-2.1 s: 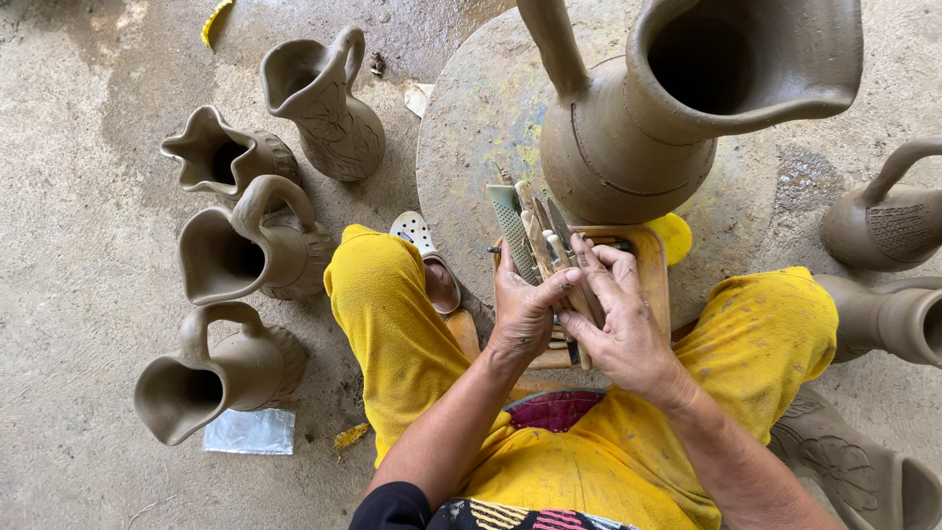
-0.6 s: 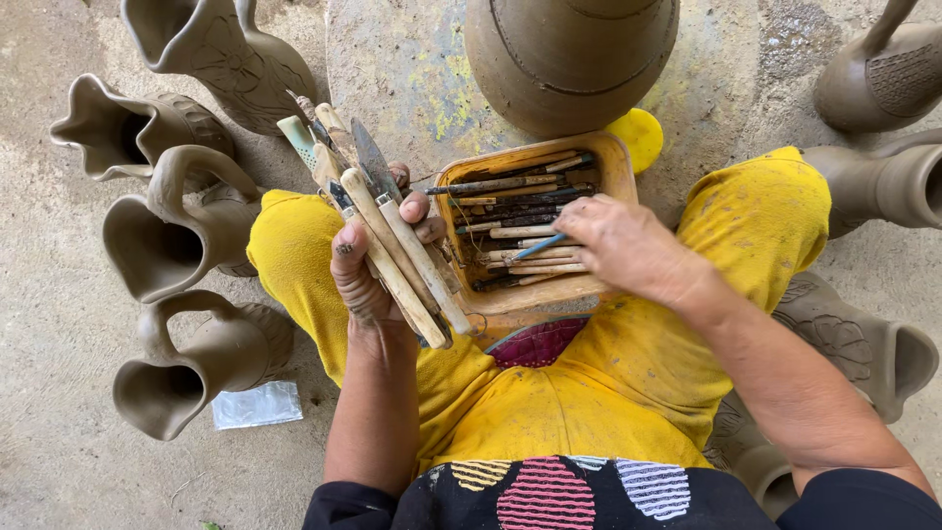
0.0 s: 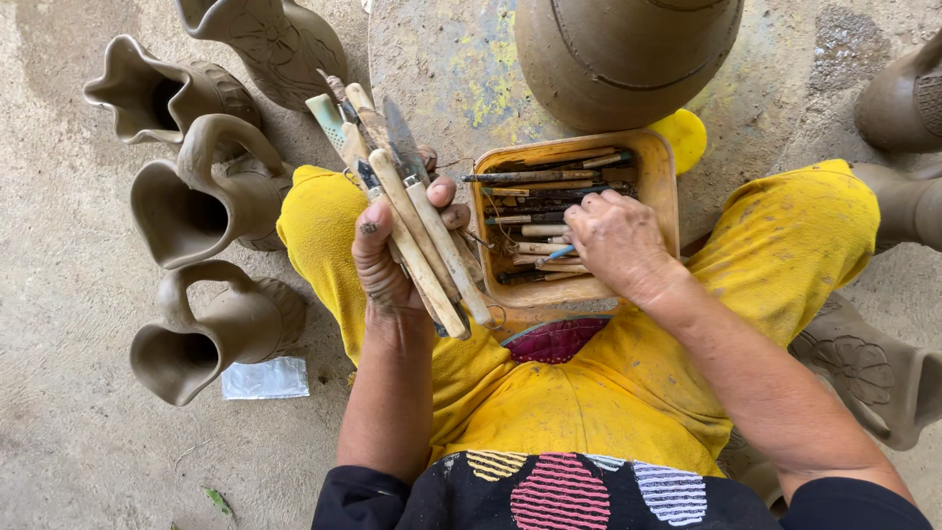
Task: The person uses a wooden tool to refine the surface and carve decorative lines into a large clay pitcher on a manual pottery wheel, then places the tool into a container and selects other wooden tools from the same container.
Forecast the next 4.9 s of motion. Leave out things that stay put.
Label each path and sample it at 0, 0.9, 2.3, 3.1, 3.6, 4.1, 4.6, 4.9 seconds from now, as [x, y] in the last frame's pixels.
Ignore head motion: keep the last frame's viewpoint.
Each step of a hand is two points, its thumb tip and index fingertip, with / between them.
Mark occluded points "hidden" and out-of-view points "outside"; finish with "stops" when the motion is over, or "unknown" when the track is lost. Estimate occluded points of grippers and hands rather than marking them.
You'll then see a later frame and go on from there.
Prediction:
pale wooden carving tool with metal tip: hidden [595, 190] [534, 267] [563, 267] [579, 240] [591, 207] [589, 217] [572, 288]
thin blue-handled tool: [559, 253] [563, 229] stops
left hand: [374, 211]/[419, 158] [363, 212]/[416, 158] [374, 211]/[421, 172] [358, 214]/[406, 163] stops
right hand: [568, 237]/[574, 227] [604, 195]/[603, 173] [549, 273]/[547, 257] [563, 274]/[557, 256] [577, 266]/[569, 251] [580, 224]/[574, 209] [584, 237]/[573, 219] [593, 276]/[565, 258]

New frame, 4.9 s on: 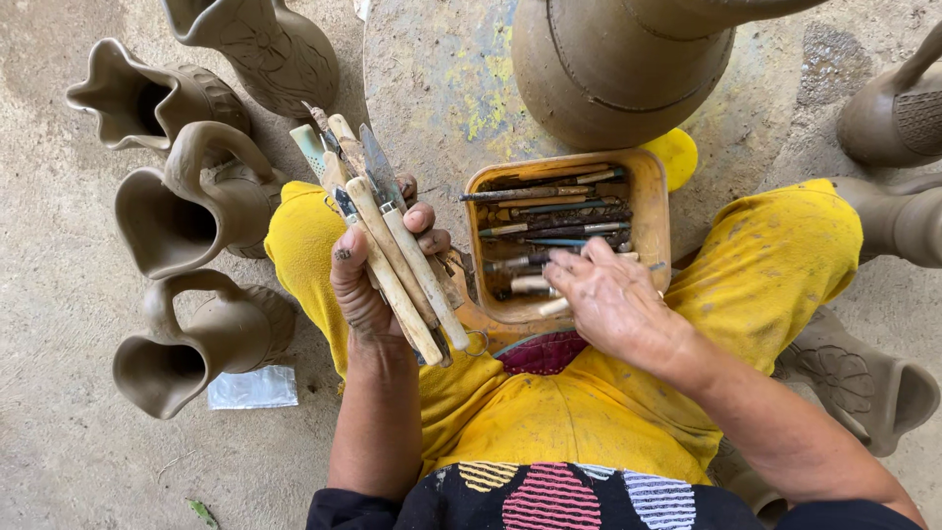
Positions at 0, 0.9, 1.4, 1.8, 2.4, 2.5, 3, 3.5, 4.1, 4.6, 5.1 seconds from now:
bundle of wooden pottery tools: [383, 233] [384, 236] [384, 238] [379, 241] [371, 235] [366, 238] [363, 240] [360, 243] [360, 243] [358, 249] [404, 243]
pale wooden carving tool with metal tip: [562, 303] [544, 267] [547, 276] [550, 209] [565, 201] [566, 229] [580, 216] [562, 219] [548, 224] [527, 220] [564, 224]
long thin dark brown tool: [530, 193] [530, 193] [523, 248] [527, 249] [527, 249] [527, 249] [547, 203] hidden hidden hidden hidden
left hand: [350, 238]/[404, 186] [352, 241]/[406, 190] [352, 243]/[406, 192] [350, 243]/[400, 189] [341, 238]/[396, 188] [336, 239]/[385, 185] [328, 240]/[385, 188] [324, 245]/[374, 183] [318, 244]/[367, 175] [310, 249]/[367, 190] [372, 242]/[428, 192]
right hand: [583, 292]/[556, 274] [570, 257]/[545, 207] [573, 259]/[555, 243] [580, 200]/[571, 189] [592, 191]/[580, 187] [596, 216]/[588, 219] [573, 232]/[582, 223] [570, 223]/[575, 214] [564, 227]/[559, 216] [541, 229]/[528, 198] [588, 249]/[572, 242]

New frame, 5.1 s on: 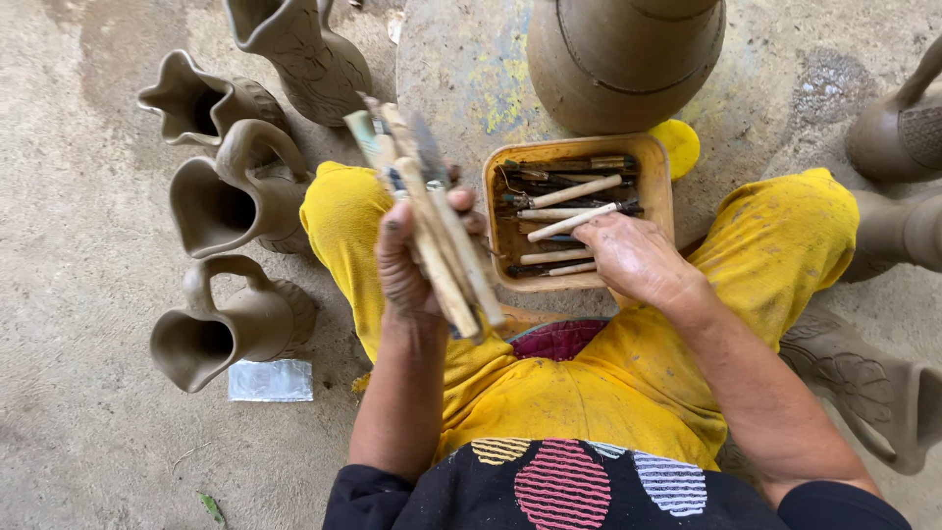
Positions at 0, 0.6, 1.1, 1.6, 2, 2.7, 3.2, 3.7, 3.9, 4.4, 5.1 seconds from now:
bundle of wooden pottery tools: [424, 213] [514, 221] [525, 201] [523, 205] [522, 200] [507, 199] [566, 150] [585, 172] [587, 184] [617, 229] [606, 228]
pale wooden carving tool with metal tip: [574, 222] [583, 196] [557, 185] [548, 190] [566, 178] [603, 189] [648, 183] [696, 202] [677, 209] [737, 222] [485, 251]
left hand: [396, 208]/[448, 171] [510, 213]/[526, 186] [547, 189]/[515, 158] [548, 188]/[509, 160] [546, 185]/[505, 155] [537, 186]/[495, 149] [581, 192]/[553, 124] [588, 218]/[600, 162] [589, 230]/[601, 164] [620, 237]/[626, 208] [600, 251]/[608, 224]
right hand: [596, 246]/[581, 240] [570, 283]/[570, 255] [581, 241]/[576, 216] [591, 233]/[594, 209] [569, 239]/[574, 215] [613, 212]/[615, 194] [638, 207]/[639, 201] [661, 210]/[645, 204] [647, 218]/[624, 200] [704, 229]/[690, 211] [524, 257]/[519, 250]

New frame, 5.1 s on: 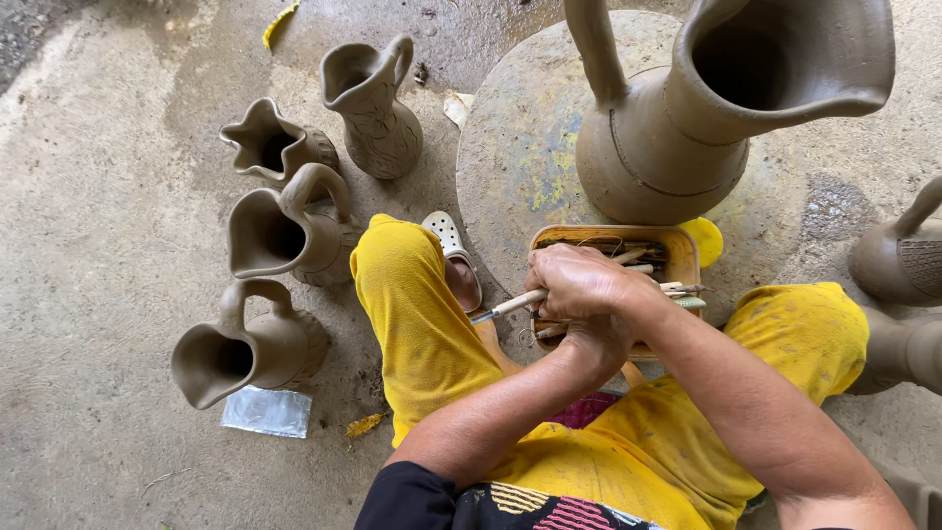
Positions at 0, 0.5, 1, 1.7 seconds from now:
bundle of wooden pottery tools: [626, 302] [604, 303] [621, 314] [621, 314]
pale wooden carving tool with metal tip: [515, 303] [504, 235] [641, 224] [603, 247]
left hand: [614, 323]/[624, 299] [618, 309]/[635, 278] [549, 317]/[563, 295] [609, 249]/[619, 238]
right hand: [550, 315]/[546, 308] [513, 258]/[521, 262] [631, 252]/[638, 249] [607, 285]/[613, 274]

